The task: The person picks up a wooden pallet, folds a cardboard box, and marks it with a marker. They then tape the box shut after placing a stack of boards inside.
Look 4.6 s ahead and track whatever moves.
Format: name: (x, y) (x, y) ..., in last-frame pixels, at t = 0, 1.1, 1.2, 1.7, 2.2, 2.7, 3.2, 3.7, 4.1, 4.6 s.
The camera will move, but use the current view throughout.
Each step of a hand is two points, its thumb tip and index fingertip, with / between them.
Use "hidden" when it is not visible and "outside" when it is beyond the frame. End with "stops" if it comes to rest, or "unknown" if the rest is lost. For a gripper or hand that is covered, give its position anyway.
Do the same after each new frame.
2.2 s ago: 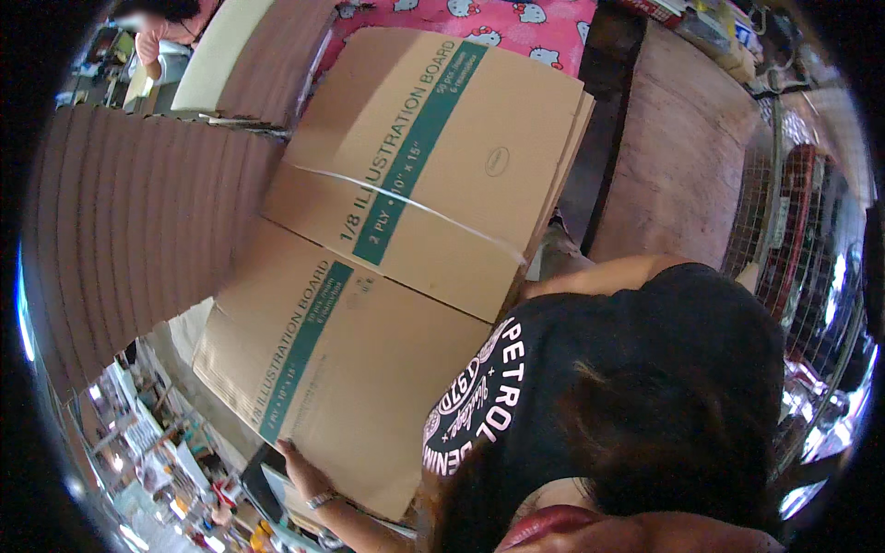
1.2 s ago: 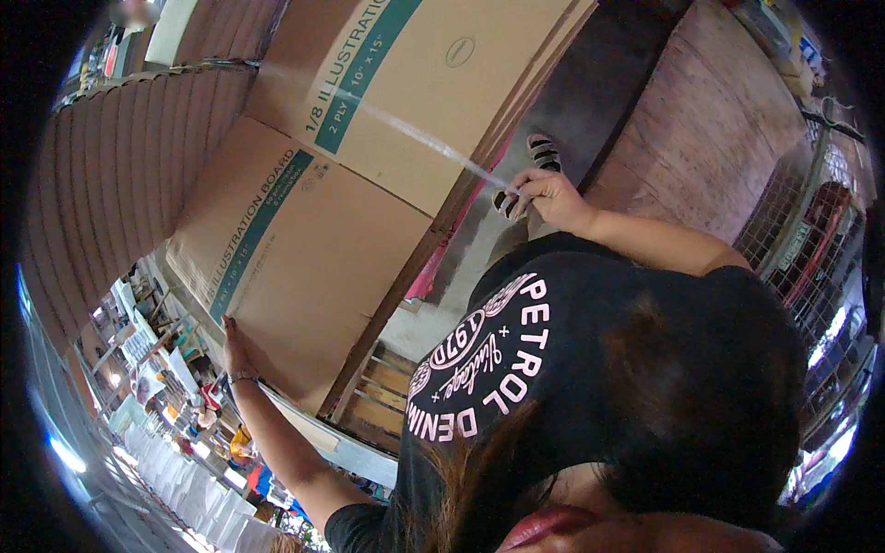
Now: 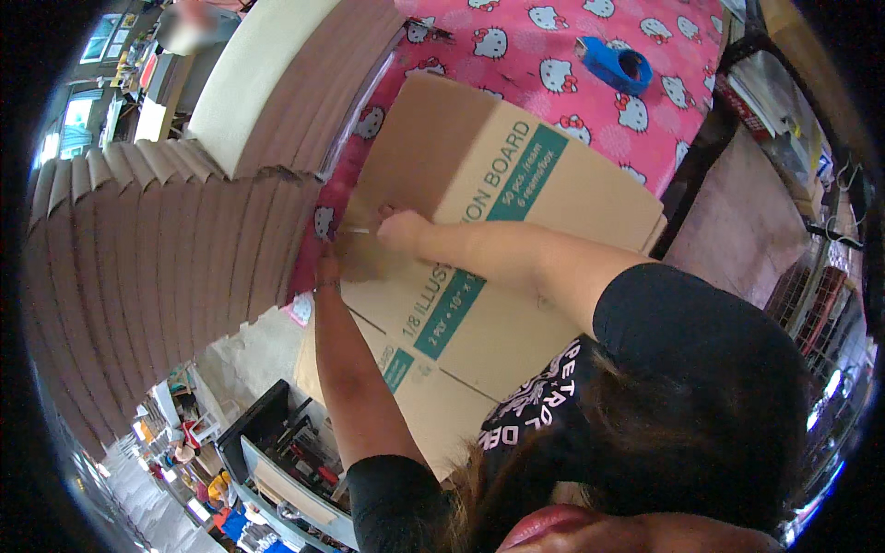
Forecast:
stack of flattened cardboard boxes: (463, 297) (485, 334) (483, 360) (485, 399) (477, 339) (481, 301) (468, 276) (470, 285) (507, 276) (527, 260)
white plastic strap: (359, 231) (522, 156) (571, 131) (554, 126) (562, 127) (537, 196) (514, 197) (547, 165) (561, 143) (515, 124)
left hand: (331, 240)/(330, 237) (379, 340)/(338, 337) (403, 356)/(354, 356) (435, 384)/(381, 389) (379, 328)/(331, 322) (396, 253)/(371, 233) (605, 298)/(619, 276) (597, 300)/(605, 284) (571, 317)/(588, 287) (547, 330)/(561, 299)
right hand: (393, 241)/(387, 228) (417, 154)/(418, 142) (478, 149)/(462, 137) (494, 118)/(481, 101) outside (648, 278)/(658, 256) (623, 265)/(626, 257) (650, 222)/(652, 219) (659, 216)/(649, 217) (611, 235)/(613, 232)

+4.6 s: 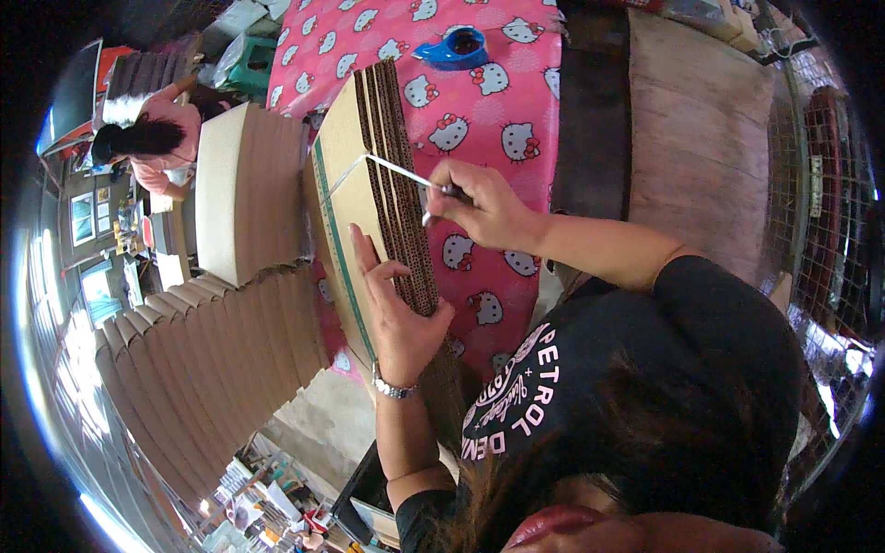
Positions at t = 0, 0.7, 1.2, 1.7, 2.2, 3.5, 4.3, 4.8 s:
stack of flattened cardboard boxes: (376, 256) (324, 311) (313, 342) (294, 324) (306, 317) (432, 311) (435, 270) (435, 270)
white plastic strap: (380, 162) (268, 323) (316, 202) (356, 131) (383, 91) (269, 187) (253, 98) (298, 17)
left hand: (437, 295)/(407, 270) (320, 361)/(244, 296) (263, 432)/(223, 406) (247, 417)/(205, 388) (300, 467)/(250, 438) (483, 444)/(438, 437) (359, 242)/(360, 238) (226, 35)/(232, 31)
right hand: (427, 207)/(437, 202) (189, 314)/(219, 307) (150, 391)/(154, 372) (109, 150)/(100, 138) (277, 36)/(284, 38) (101, 262)/(101, 256) (237, 5)/(212, 23) (379, 14)/(375, 36)

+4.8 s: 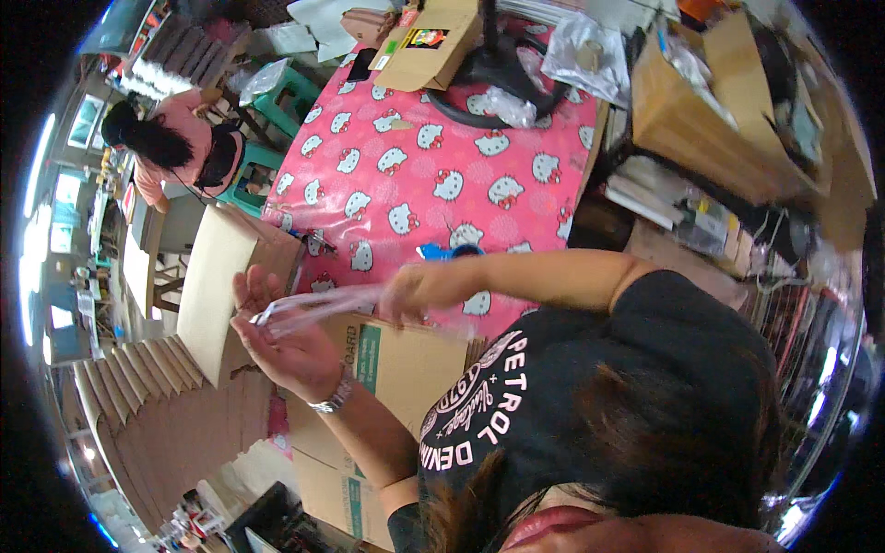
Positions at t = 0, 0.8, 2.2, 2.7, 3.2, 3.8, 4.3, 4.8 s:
stack of flattened cardboard boxes: (380, 401) (380, 401) (382, 431) (386, 428) (377, 431) stops
white plastic strap: (325, 304) hidden (470, 81) stops
small blue stamp: hidden (293, 228) hidden hidden hidden hidden (292, 236) (328, 271)
left hand: (254, 307)/(256, 270) (436, 284)/(418, 284) (476, 395)/(451, 402) (450, 432)/(427, 445) (426, 326)/(404, 306) (410, 328)/(391, 313) (403, 358)/(387, 346) (404, 336)/(390, 328)
right hand: (397, 312)/(388, 314) (465, 108)/(467, 107) (415, 134)/(409, 124) (450, 218)/(449, 212) (469, 219)/(476, 209) (310, 235)/(302, 228) (302, 239)/(294, 232) (302, 205)/(301, 204)

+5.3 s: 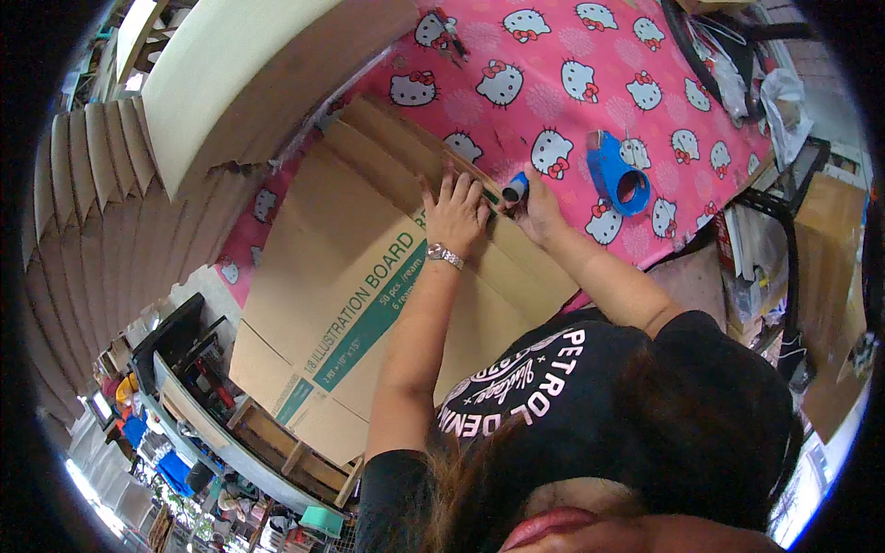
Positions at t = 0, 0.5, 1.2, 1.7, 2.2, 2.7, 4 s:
small blue stamp: (514, 189) (447, 180) (374, 176) (358, 214) (383, 149) (690, 67) (667, 83)
black and red pens: (451, 36) (451, 36) (451, 36) (451, 36) (451, 36) (451, 36) (363, 194)
left hand: (484, 201)/(474, 183) (459, 208)/(445, 186) (427, 242)/(403, 218) (419, 249)/(389, 233) (399, 249)/(378, 242) (396, 254)/(370, 249) (408, 243)/(381, 235)
right hand: (527, 165)/(510, 183) (456, 158)/(464, 149) (397, 158)/(402, 136) (377, 202)/(391, 193) (407, 145)/(413, 128) (688, 70)/(691, 61) (363, 217)/(362, 209)

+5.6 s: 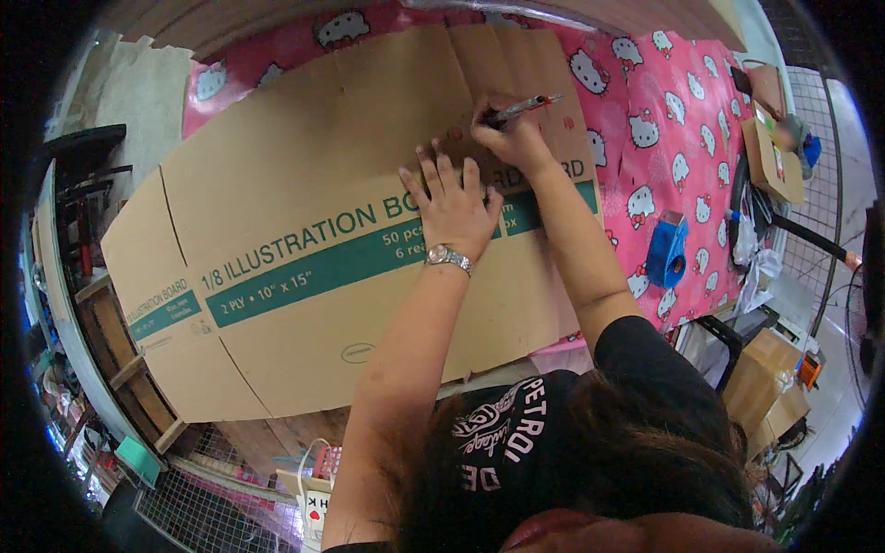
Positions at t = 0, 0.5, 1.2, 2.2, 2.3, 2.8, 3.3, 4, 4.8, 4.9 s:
black and red pens: (519, 109) (520, 109) (545, 94) (546, 102) (547, 101) (556, 105) (554, 104) (552, 98) (573, 101) (572, 101)
right hand: (469, 132)/(480, 120) (472, 122)/(482, 114) (518, 92)/(528, 89) (503, 114)/(512, 111) (503, 113)/(513, 108) (524, 114)/(520, 109) (507, 118)/(519, 105) (523, 110)/(527, 101) (532, 113)/(538, 110) (533, 112)/(541, 110)

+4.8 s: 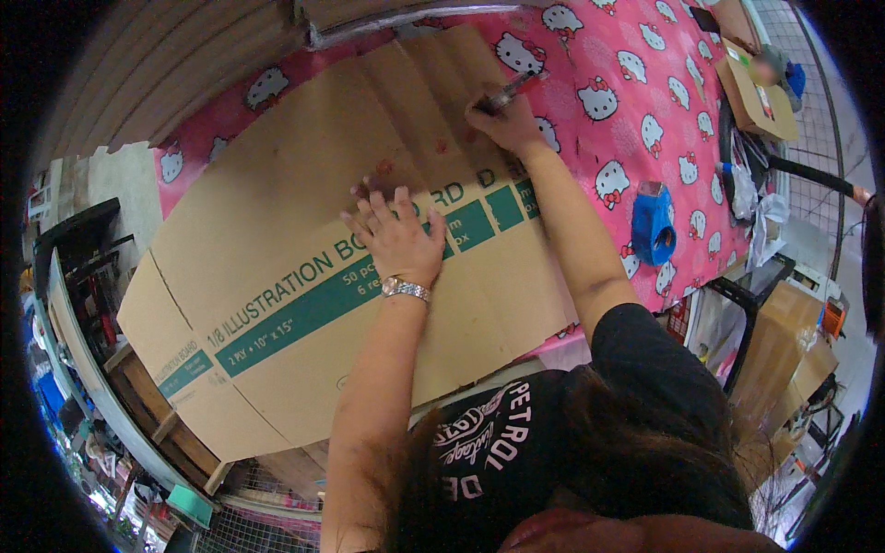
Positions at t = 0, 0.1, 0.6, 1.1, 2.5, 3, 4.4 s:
black and red pens: (507, 93) (507, 92) (507, 92) (510, 94) (547, 92) (547, 92) (555, 92)
right hand: (470, 115)/(476, 110) (470, 114)/(478, 110) (470, 109)/(478, 104) (474, 113)/(481, 111) (508, 101)/(513, 100) (506, 101)/(510, 100) (511, 99)/(518, 96)

